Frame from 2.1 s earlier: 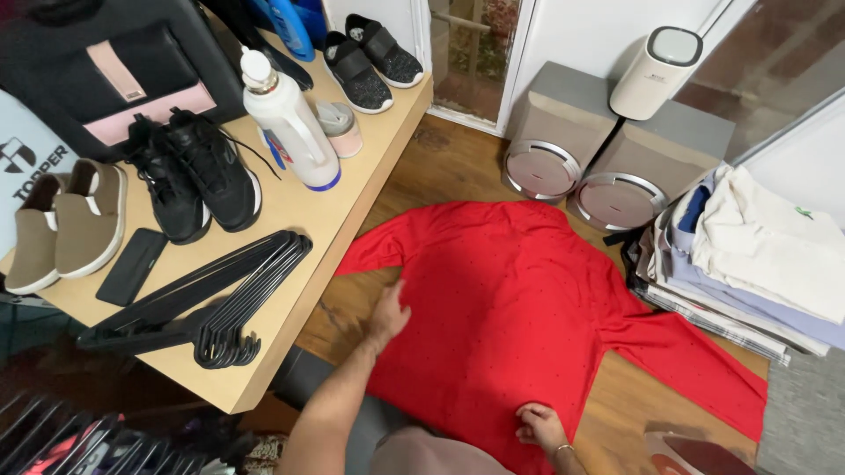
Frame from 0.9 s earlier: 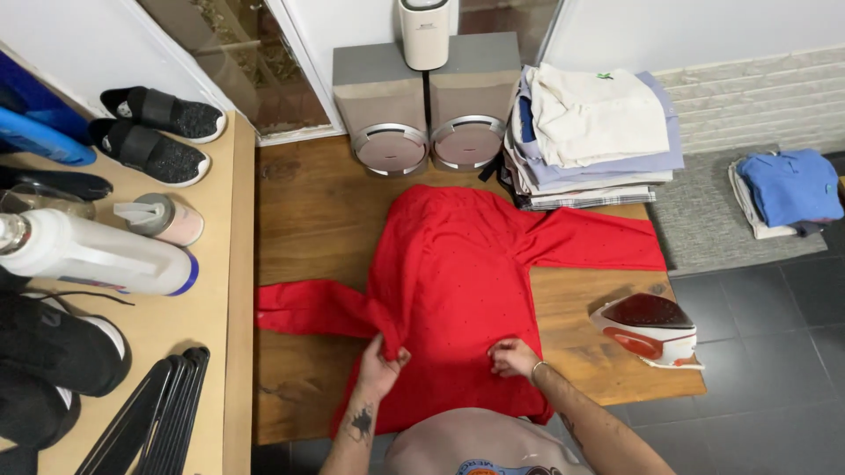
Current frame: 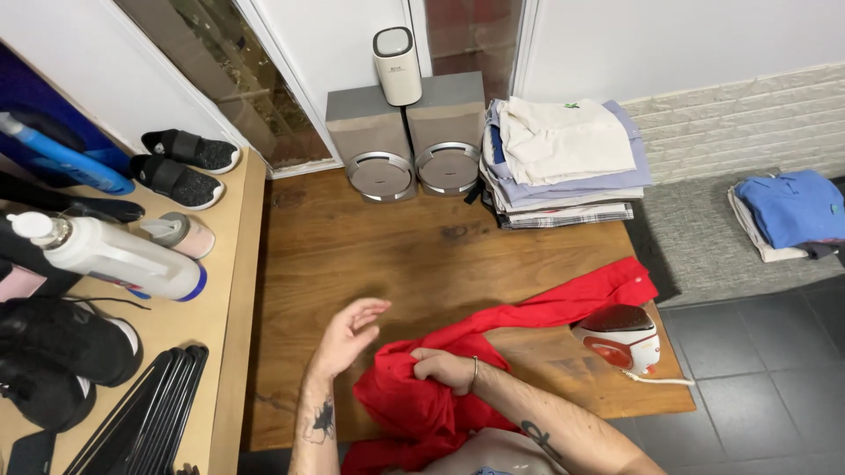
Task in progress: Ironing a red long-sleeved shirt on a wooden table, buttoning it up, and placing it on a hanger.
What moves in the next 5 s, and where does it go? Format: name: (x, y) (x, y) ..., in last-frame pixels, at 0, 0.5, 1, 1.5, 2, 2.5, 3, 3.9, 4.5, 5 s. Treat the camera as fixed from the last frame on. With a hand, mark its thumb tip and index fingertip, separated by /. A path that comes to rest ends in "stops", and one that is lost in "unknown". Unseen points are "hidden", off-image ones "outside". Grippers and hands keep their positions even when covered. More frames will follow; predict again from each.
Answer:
red long-sleeved shirt: (429, 389) (418, 417) (435, 410) outside (416, 420) (406, 401) (419, 371) (413, 320) (416, 322) (428, 329)
right hand: (417, 380)/(423, 378) (447, 430)/(434, 422) (503, 408)/(461, 348) (486, 474)/(472, 458) (487, 390)/(479, 383) (485, 405)/(477, 392) (492, 311)/(490, 323) (508, 392)/(510, 398) (583, 269)/(581, 263) (500, 351)/(502, 342)

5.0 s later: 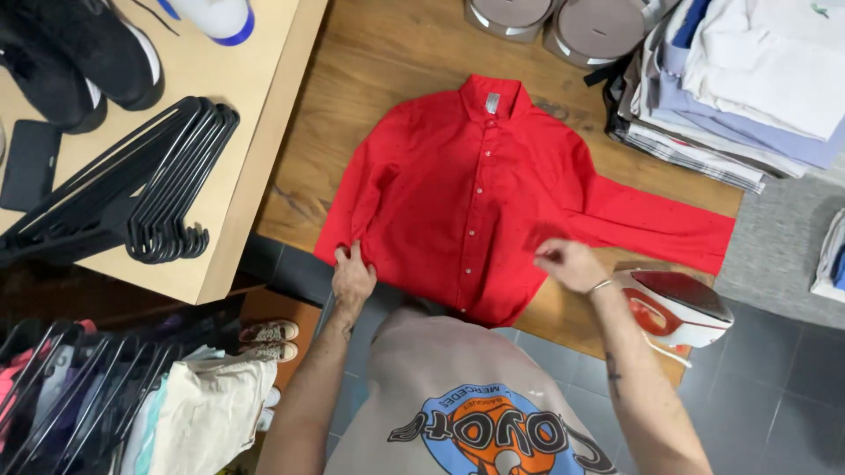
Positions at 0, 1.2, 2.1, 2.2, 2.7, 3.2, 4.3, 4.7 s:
red long-sleeved shirt: (469, 205) (473, 206) (464, 215) (463, 215) (467, 215) (476, 216) (473, 246) (473, 244)
left hand: (369, 264)/(357, 241) (374, 223)/(364, 221) (341, 234)/(337, 232) (337, 235)/(333, 230) (453, 195)/(455, 181) (488, 165)/(487, 156) (480, 214)/(482, 211) (483, 220)/(482, 226)
right hand: (533, 259)/(538, 251) (549, 309)/(550, 310) (534, 344)/(534, 351) (536, 333)/(534, 343) (485, 293)/(488, 288) (491, 299)/(493, 294) (486, 222)/(487, 217) (485, 225)/(488, 220)

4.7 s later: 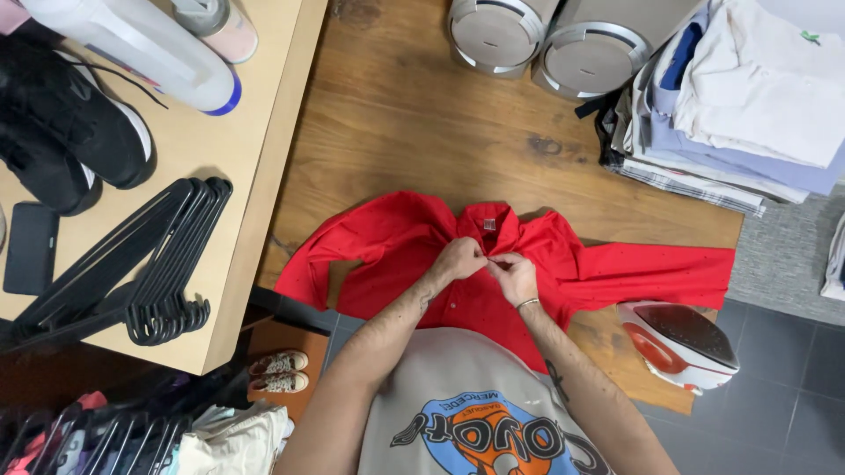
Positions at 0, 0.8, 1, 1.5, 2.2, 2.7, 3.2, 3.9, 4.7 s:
red long-sleeved shirt: (475, 284) (468, 289) (469, 276) (470, 271) (468, 268) (472, 273) (475, 274) (484, 253) (484, 253)
left hand: (483, 258)/(483, 263) (481, 246)/(482, 244) (478, 228)/(479, 223) (474, 235)/(469, 220) (476, 236)/(472, 229) (481, 237)/(478, 235) (490, 264)/(496, 256) (236, 243)/(244, 227) (143, 288)/(123, 265)
right hand: (486, 263)/(489, 257) (484, 265)/(486, 248) (488, 264)/(489, 246) (488, 253)/(484, 244) (479, 242)/(480, 234) (485, 238)/(487, 237) (498, 241)/(500, 245) (511, 290)/(509, 290) (506, 284)/(503, 285)

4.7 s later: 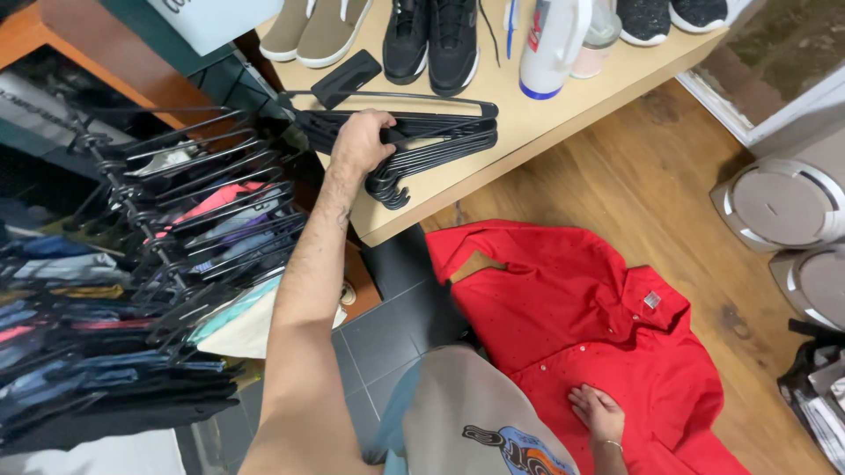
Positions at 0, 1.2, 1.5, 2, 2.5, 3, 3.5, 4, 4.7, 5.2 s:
red long-sleeved shirt: (594, 343) (553, 343) (546, 344) (562, 342) (565, 357) (570, 378) (574, 380) (562, 354) (571, 339) (568, 349)
black plastic hanger: (383, 121) (630, 402) (579, 386) (586, 385) (594, 409) (639, 368) (644, 344) (665, 299) (663, 282) (652, 273)
left hand: (389, 147)/(394, 124) (657, 293)/(664, 288) (642, 301)/(650, 286) (670, 315)/(680, 314) (642, 338)/(669, 338) (556, 320)/(596, 312) (555, 304)/(574, 284) (588, 274)/(586, 274) (631, 264)/(634, 246) (489, 262)/(486, 247)
right hand: (586, 387)/(580, 385) (588, 417)/(583, 400) (549, 398)/(535, 385) (551, 394)/(537, 382) (588, 395)/(562, 393) (636, 350)/(624, 348) (616, 308)/(625, 332) (652, 310)/(704, 305) (666, 276)/(673, 278) (658, 362)/(692, 372)

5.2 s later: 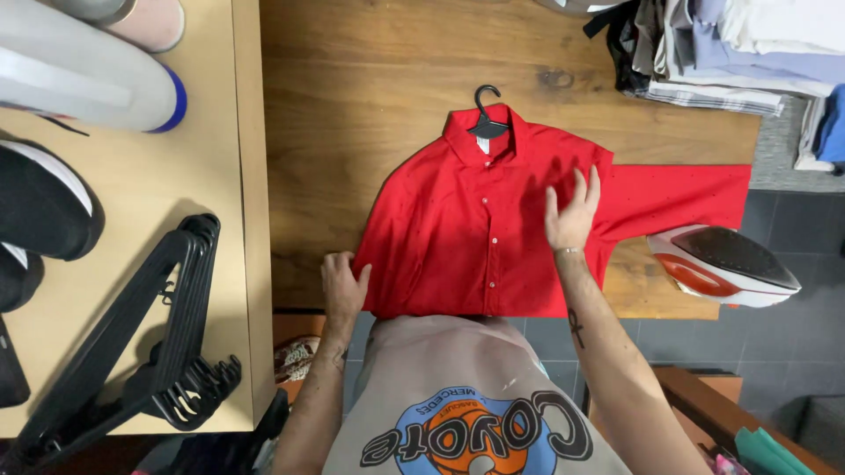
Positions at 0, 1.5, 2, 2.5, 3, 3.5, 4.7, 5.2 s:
red long-sleeved shirt: (486, 224) (493, 235) (491, 234) (487, 239) stops
left hand: (369, 264)/(351, 255) (487, 223)/(484, 209) (484, 219)/(481, 208) (473, 225)/(479, 210) (478, 219)/(475, 211) (475, 216)/(475, 214) (476, 215)/(476, 209) (477, 211)/(470, 208)

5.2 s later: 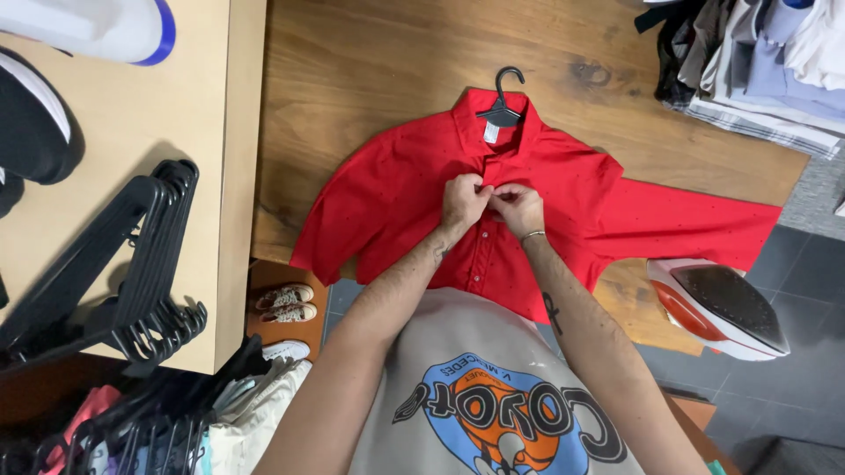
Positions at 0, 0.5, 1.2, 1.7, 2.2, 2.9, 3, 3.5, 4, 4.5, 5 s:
left hand: (491, 188)/(485, 183) (487, 196)/(487, 182) (488, 175)/(511, 158) (485, 149)/(495, 146) (490, 152)/(495, 151) (498, 166)/(500, 157) (498, 166)/(498, 157) (494, 167)/(499, 162) (486, 166)/(493, 149) (491, 179)/(498, 160) (497, 167)/(499, 163)
right hand: (489, 195)/(494, 189) (493, 196)/(493, 195) (501, 169)/(507, 167) (521, 168)/(521, 173) (499, 173)/(507, 181) (495, 172)/(499, 177) (496, 173)/(499, 177) (496, 175)/(497, 172) (493, 175)/(500, 176) (507, 171)/(504, 166) (497, 177)/(497, 169)

